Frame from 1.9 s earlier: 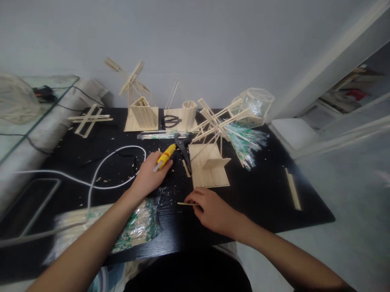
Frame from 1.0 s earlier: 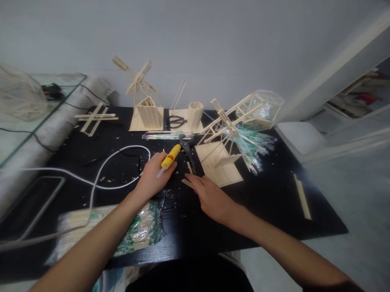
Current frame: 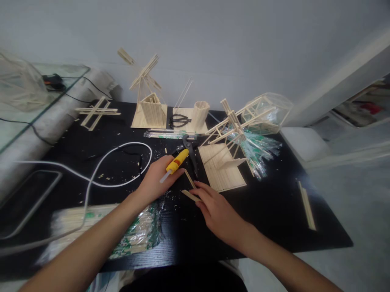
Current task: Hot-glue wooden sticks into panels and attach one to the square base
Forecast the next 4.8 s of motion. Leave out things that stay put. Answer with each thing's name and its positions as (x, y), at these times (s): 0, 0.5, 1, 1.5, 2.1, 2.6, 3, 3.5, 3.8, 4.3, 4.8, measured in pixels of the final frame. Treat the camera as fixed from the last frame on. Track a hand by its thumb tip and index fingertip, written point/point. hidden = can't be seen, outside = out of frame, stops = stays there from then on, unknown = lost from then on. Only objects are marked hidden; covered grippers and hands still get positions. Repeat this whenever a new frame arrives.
yellow hot glue gun: (177, 161) (172, 156) (175, 164) (178, 171) (178, 170) (174, 165) (172, 162) (165, 151) (167, 156) (172, 157) (172, 157)
small panel of glued wooden sticks: (191, 196) (200, 178) (200, 177) (202, 175) (201, 178) (199, 181) (198, 181) (199, 182) (200, 179) stops
left hand: (182, 169)/(173, 171) (181, 159)/(175, 164) (176, 168)/(169, 175) (178, 175)/(167, 183) (176, 172)/(165, 182) (173, 167)/(161, 176) (172, 162)/(162, 172) (165, 157)/(160, 155) (160, 166)/(160, 154) (182, 187)/(193, 177) (187, 192)/(193, 181)
right hand: (200, 201)/(188, 195) (196, 187)/(199, 179) (200, 182)/(203, 166) (204, 179)/(203, 165) (202, 183)/(201, 167) (201, 186)/(201, 171) (201, 186)/(200, 171) (201, 187)/(200, 172) (202, 182)/(203, 170) (203, 181)/(205, 170) (204, 180)/(206, 170)

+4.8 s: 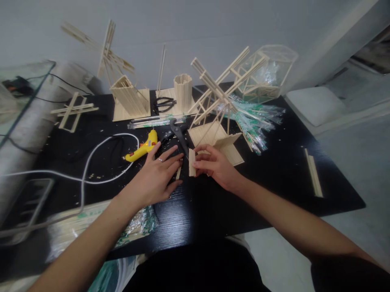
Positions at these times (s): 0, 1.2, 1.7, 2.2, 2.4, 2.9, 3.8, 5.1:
small panel of glued wooden sticks: (192, 162) (188, 167) stops
left hand: (180, 179)/(185, 166) (184, 182)/(182, 156) (184, 184)/(183, 156) (184, 184)/(182, 155) (184, 180)/(180, 150) (186, 170)/(184, 175) stops
right hand: (192, 165)/(195, 153) (187, 173)/(191, 157) (186, 174)/(190, 158) (187, 173)/(190, 158) (188, 170)/(191, 154) (186, 171)/(189, 154) (186, 172)/(190, 156) (184, 184)/(184, 150)

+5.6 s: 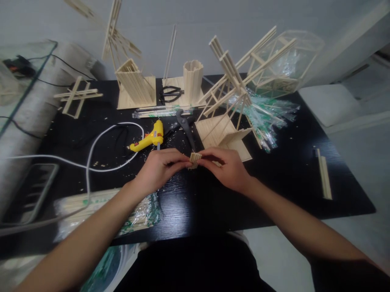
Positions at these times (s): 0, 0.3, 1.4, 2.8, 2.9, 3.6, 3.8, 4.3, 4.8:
left hand: (191, 165)/(192, 165) (188, 165)/(192, 161) (190, 169)/(189, 169) (184, 163)/(187, 162) (181, 160)/(182, 160) (191, 167)/(191, 165) (191, 166)/(191, 165) (191, 167)/(191, 165) (189, 160)/(186, 162)
right hand: (198, 162)/(195, 157) (197, 163)/(194, 162) (196, 168)/(192, 166) (196, 168)/(191, 167) (196, 168)/(191, 167) (196, 169)/(191, 166) (196, 168)/(191, 166) (196, 168)/(190, 166) (188, 176)/(190, 172)

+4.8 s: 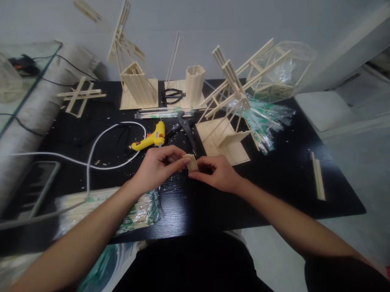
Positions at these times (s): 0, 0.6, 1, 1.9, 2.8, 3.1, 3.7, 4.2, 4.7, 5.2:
small panel of glued wooden sticks: (191, 163) (190, 160) (186, 154) (180, 146) (179, 145) (179, 145) (179, 145) (180, 146) (192, 160) (190, 165)
left hand: (190, 160)/(187, 162) (188, 156)/(184, 157) (179, 148)/(178, 150) (172, 140)/(170, 143) (171, 139)/(169, 142) (171, 139)/(169, 142) (171, 139)/(169, 142) (172, 141)/(170, 144) (190, 157)/(186, 158) (187, 162)/(185, 154)
right hand: (189, 176)/(190, 171) (188, 174)/(189, 172) (190, 170)/(190, 167) (198, 157)/(208, 174) (198, 162)/(207, 178) (194, 163)/(197, 176) (191, 174)/(196, 174) (193, 163)/(190, 162) (188, 171)/(190, 172) (187, 174)/(189, 177)

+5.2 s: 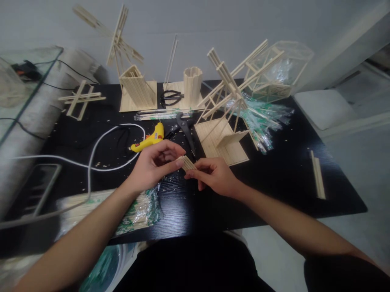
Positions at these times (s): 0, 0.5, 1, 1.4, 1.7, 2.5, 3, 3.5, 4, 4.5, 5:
small panel of glued wooden sticks: (188, 165) (189, 163) (187, 165) (188, 161) (187, 162) (188, 163) (192, 164) (194, 159) (192, 160) (197, 155) (195, 155)
left hand: (185, 163)/(183, 155) (172, 149)/(176, 151) (188, 163)/(182, 168) (187, 160)/(183, 164) (186, 159)/(181, 165) (186, 161)/(181, 164) (187, 162)/(183, 165) (186, 163)/(187, 161) (188, 164)/(184, 170) (181, 154)/(177, 170) (187, 160)/(180, 169)
right hand: (185, 175)/(187, 178) (187, 172)/(189, 177) (186, 175)/(189, 178) (186, 171)/(190, 175) (188, 170)/(189, 174) (188, 169)/(188, 171) (189, 166)/(191, 166) (193, 160)/(195, 157) (190, 164)/(194, 165) (197, 155)/(202, 160) (196, 157)/(199, 160)

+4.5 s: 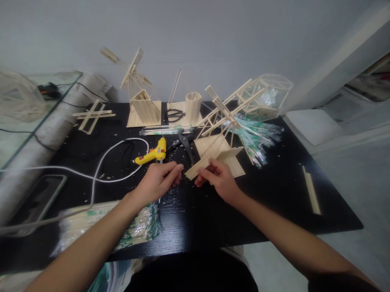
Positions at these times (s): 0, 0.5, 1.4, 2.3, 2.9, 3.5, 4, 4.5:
small panel of glued wooden sticks: (197, 169) (196, 168) (194, 172) (194, 173) (190, 169) (192, 169) (190, 166) (194, 168)
left hand: (182, 167)/(178, 182) (188, 173)/(181, 182) (187, 173)/(187, 171) (188, 178)/(189, 182) (184, 174)/(178, 183) (185, 175)/(181, 184) (184, 172)/(179, 182) (183, 169)/(178, 180)
right hand: (197, 169)/(202, 174) (196, 171)/(198, 174) (194, 175)/(198, 178) (194, 174)/(197, 178) (194, 172)/(196, 178) (191, 179)/(191, 180) (194, 174)/(197, 182) (188, 185)/(189, 172)

